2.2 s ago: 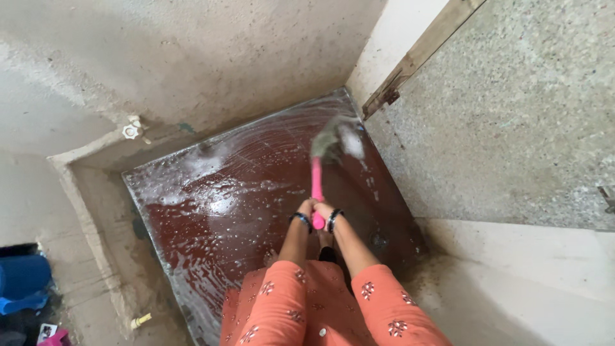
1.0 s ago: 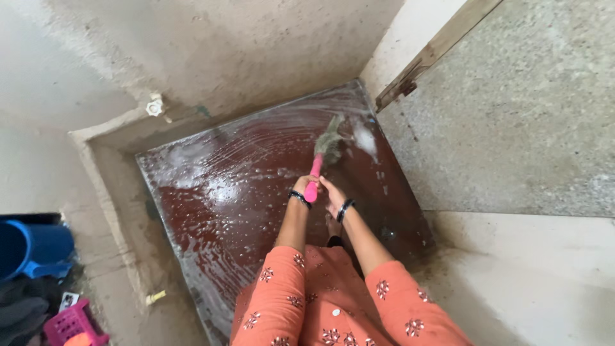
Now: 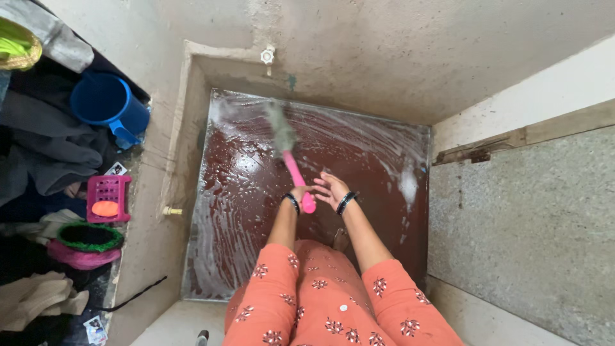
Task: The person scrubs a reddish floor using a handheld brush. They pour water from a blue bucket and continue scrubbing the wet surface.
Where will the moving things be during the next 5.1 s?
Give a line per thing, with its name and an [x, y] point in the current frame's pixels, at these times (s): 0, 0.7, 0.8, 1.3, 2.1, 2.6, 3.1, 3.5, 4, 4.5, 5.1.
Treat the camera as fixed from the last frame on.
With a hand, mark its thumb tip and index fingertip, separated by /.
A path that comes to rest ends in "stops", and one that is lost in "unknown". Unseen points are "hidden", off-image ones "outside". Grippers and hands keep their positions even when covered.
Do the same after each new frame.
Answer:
grass broom with pink handle: [288, 159] [228, 163] [213, 169] [272, 155] [273, 154] [265, 150] [280, 161] [373, 164] [367, 147] [436, 163] [429, 155]
left hand: [316, 184]/[315, 188] [255, 181]/[252, 183] [252, 182]/[249, 184] [280, 180]/[279, 181] [298, 177]/[297, 174] [279, 170]/[279, 171] [309, 193]/[309, 194] [376, 193]/[377, 193] [396, 181]/[387, 179] [435, 183]/[412, 176] [428, 184]/[412, 180]
right hand: [325, 175]/[321, 172] [290, 176]/[287, 173] [289, 175]/[285, 173] [285, 170]/[283, 169] [300, 167]/[295, 166] [301, 165]/[296, 164] [330, 172]/[324, 171] [363, 180]/[365, 188] [387, 172]/[380, 177] [426, 174]/[417, 177] [429, 173]/[418, 164]

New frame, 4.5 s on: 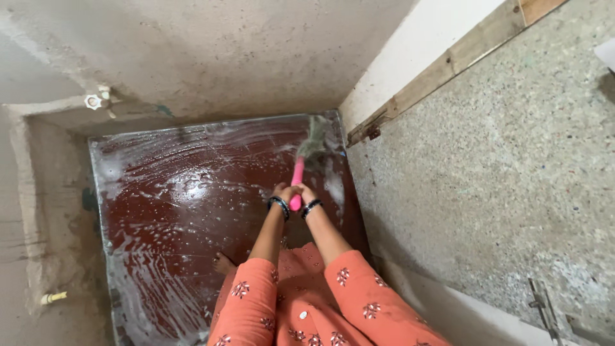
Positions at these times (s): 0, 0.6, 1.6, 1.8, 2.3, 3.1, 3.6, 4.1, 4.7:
grass broom with pink handle: [300, 164] [287, 160] [305, 181] [291, 180] [318, 211] [263, 203] [281, 206] [188, 192] [244, 207]
left hand: [301, 186]/[285, 183] [293, 190]/[285, 187] [279, 184]/[263, 168] [288, 207]/[270, 191] [302, 237]/[297, 231] [276, 239]/[277, 245] [264, 237]/[263, 240] [218, 220]/[219, 224] [240, 235]/[238, 242]
right hand: [293, 179]/[287, 183] [291, 179]/[278, 173] [280, 178]/[278, 178] [280, 193]/[277, 192] [303, 230]/[302, 226] [264, 240]/[261, 240] [256, 236]/[255, 232] [212, 225]/[208, 228] [231, 235]/[225, 234]

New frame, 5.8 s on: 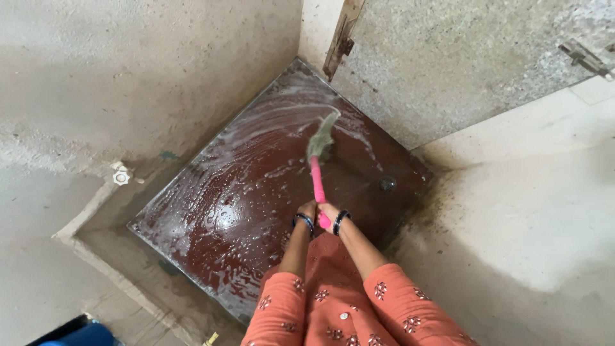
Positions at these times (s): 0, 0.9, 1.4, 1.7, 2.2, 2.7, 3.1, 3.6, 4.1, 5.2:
grass broom with pink handle: [314, 164] [324, 109] [266, 147] [317, 113] [258, 155] [239, 184] [306, 124] [234, 193] [219, 207] [171, 238]
left hand: [317, 199]/[322, 206] [283, 176]/[277, 170] [300, 160]/[296, 156] [308, 153]/[304, 150] [271, 187]/[265, 185] [272, 195]/[263, 196] [287, 179]/[279, 175] [260, 211]/[249, 212] [266, 200]/[264, 205] [205, 201]/[213, 200]
right hand: [316, 202]/[315, 200] [330, 146]/[333, 144] [323, 164]/[319, 162] [360, 130]/[361, 130] [293, 190]/[291, 186] [294, 201]/[285, 186] [323, 157]/[325, 147] [278, 223]/[272, 220] [271, 217]/[264, 212] [226, 213]/[218, 215]

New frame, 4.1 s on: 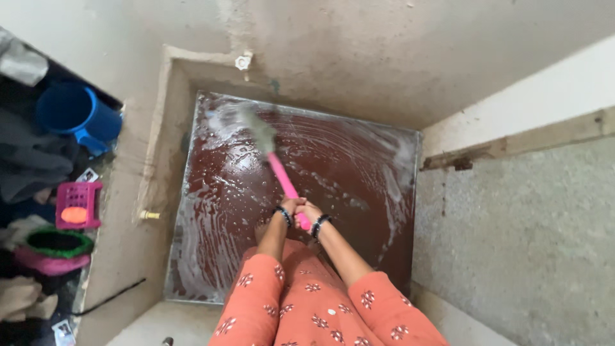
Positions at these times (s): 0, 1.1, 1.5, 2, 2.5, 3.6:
grass broom with pink handle: [274, 161] [224, 140] [214, 205] [267, 180] [296, 278] [294, 328]
left hand: [303, 195]/[297, 195] [270, 147]/[274, 152] [256, 183]/[262, 186] [310, 161]/[310, 170] [311, 239]/[318, 235] [303, 293]/[306, 293]
right hand: [293, 208]/[292, 199] [274, 171]/[266, 164] [272, 202]/[261, 196] [323, 182]/[316, 182] [338, 246]/[324, 247] [314, 261]/[309, 257]

